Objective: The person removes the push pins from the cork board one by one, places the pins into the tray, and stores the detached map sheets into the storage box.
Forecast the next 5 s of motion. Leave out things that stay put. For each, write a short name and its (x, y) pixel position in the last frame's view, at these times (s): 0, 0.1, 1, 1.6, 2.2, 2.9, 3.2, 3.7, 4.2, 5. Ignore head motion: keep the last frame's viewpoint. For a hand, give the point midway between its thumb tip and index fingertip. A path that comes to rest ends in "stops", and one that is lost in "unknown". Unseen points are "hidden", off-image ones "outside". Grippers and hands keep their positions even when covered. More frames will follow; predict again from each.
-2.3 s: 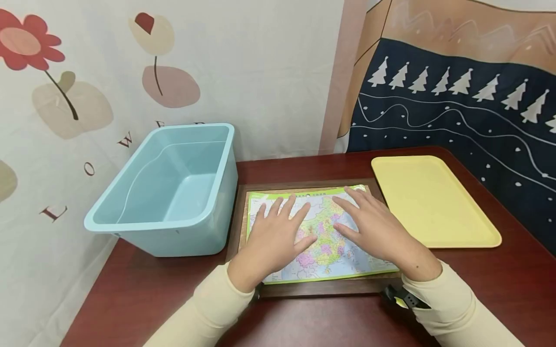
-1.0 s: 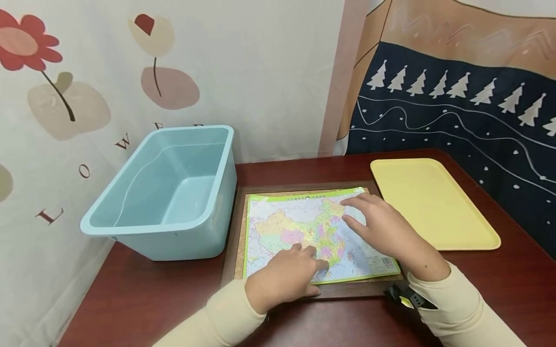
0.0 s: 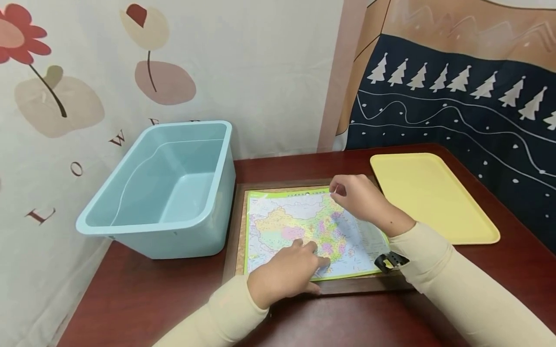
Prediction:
right hand: (323, 195) (319, 193) (303, 189) stops

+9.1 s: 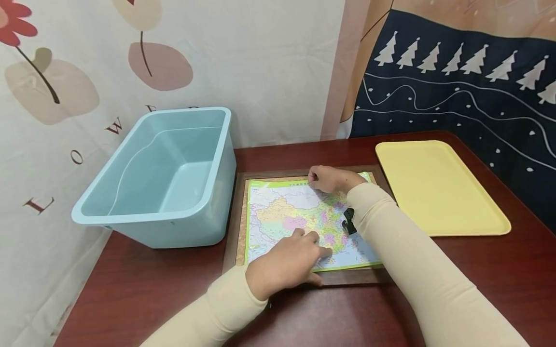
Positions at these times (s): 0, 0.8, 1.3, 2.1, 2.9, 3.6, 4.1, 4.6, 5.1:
small white push pin: (310, 183) (312, 182) (314, 180) (336, 176) (359, 176) (374, 176) (391, 175) (395, 177) (398, 176)
right hand: (304, 185) (305, 183) (308, 180) (328, 176) (352, 178) (369, 178) (382, 177) (386, 178) (389, 178)

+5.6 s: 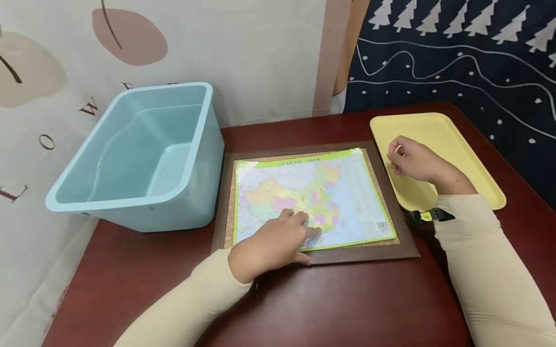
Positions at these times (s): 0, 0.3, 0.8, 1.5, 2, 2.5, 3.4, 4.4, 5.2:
small white push pin: (391, 153) (393, 153) (394, 160) (399, 166) (397, 167) (396, 168) (395, 168) hidden hidden
right hand: (380, 154) (383, 155) (385, 161) (392, 166) (389, 168) (389, 169) (387, 157) (364, 170) (363, 172)

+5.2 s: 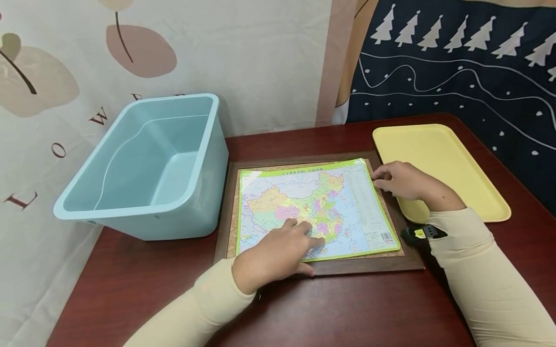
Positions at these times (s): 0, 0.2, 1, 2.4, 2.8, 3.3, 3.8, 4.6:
left hand: (313, 260) (313, 260) (313, 260) (312, 260) (313, 260) (313, 260) (312, 261) (307, 229)
right hand: (366, 181) (365, 181) (366, 178) (361, 172) (360, 170) (360, 169) (359, 167) (361, 157)

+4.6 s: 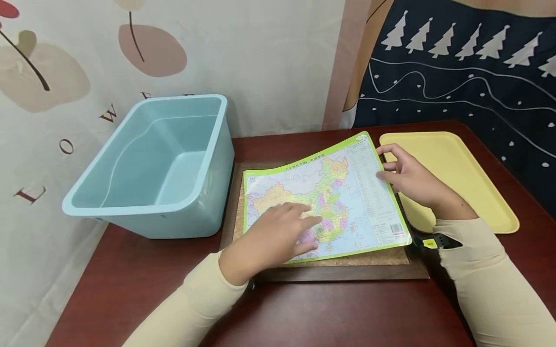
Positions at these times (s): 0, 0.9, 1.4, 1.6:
green-bordered map sheet: (319, 203) (319, 199) (329, 155) (333, 142)
left hand: (311, 233) (221, 195) (219, 195) (217, 196)
right hand: (367, 162) (368, 153) (396, 131) (404, 125)

